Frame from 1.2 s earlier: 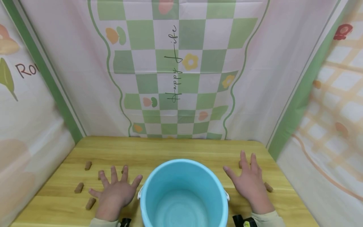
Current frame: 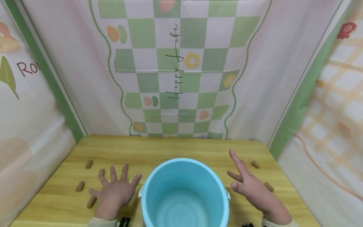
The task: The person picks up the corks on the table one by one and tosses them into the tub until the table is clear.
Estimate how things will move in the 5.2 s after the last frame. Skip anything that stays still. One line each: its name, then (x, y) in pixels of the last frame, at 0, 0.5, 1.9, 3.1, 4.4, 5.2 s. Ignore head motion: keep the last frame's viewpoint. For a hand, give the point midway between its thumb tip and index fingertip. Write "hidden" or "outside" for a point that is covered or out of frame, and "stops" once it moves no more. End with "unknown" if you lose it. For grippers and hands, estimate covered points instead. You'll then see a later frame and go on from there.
left hand: (141, 169) (141, 169) (140, 169) (139, 169) (139, 170) (134, 162)
right hand: (237, 163) (230, 172) (226, 193) (225, 191) stops

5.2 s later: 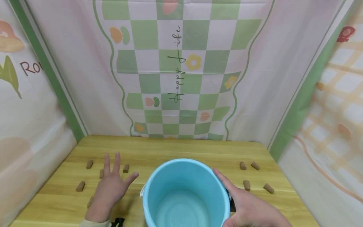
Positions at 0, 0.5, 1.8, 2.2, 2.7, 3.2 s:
left hand: (135, 162) (140, 164) (131, 163) (113, 161) (96, 166) (92, 175)

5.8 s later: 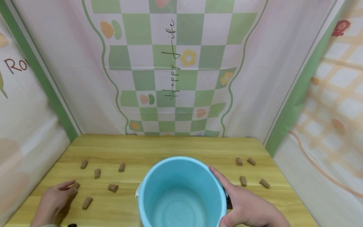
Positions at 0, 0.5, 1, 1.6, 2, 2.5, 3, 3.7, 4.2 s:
brown cork: (75, 187) (73, 188) (73, 188) (74, 179) (78, 170) (85, 164) (98, 161) (111, 161) (124, 161)
left hand: (85, 183) (83, 184) (82, 184) (82, 177) (84, 169) (92, 164) (104, 161) (120, 160) (131, 162)

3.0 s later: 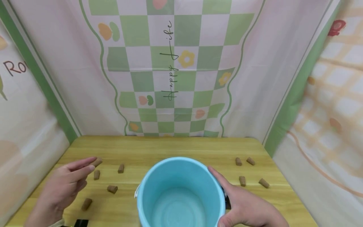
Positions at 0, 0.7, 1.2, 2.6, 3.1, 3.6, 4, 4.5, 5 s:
brown cork: (96, 162) (110, 161) (123, 162) (144, 170) (150, 176) (152, 178) (153, 178) (163, 194) (193, 210)
left hand: (103, 162) (119, 161) (130, 162) (151, 171) (158, 175) (159, 177) (160, 177) (160, 174) (159, 173)

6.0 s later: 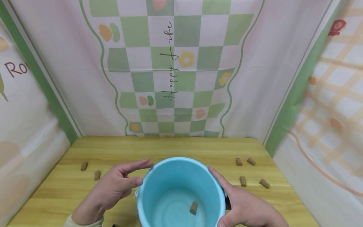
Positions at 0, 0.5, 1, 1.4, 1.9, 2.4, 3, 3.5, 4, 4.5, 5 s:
left hand: (154, 171) (152, 170) (144, 168) (132, 169) (111, 174) (93, 178) (93, 191) (97, 195) (99, 197) (99, 194) (97, 197)

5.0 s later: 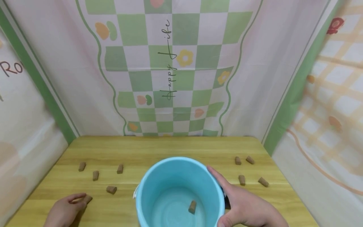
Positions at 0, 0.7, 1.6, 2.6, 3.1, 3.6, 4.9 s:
brown cork: (87, 200) (87, 199) (91, 189) (103, 180) (114, 176) (130, 179) (143, 179)
left hand: (96, 198) (97, 197) (100, 188) (109, 178) (120, 175) (136, 178) (149, 179)

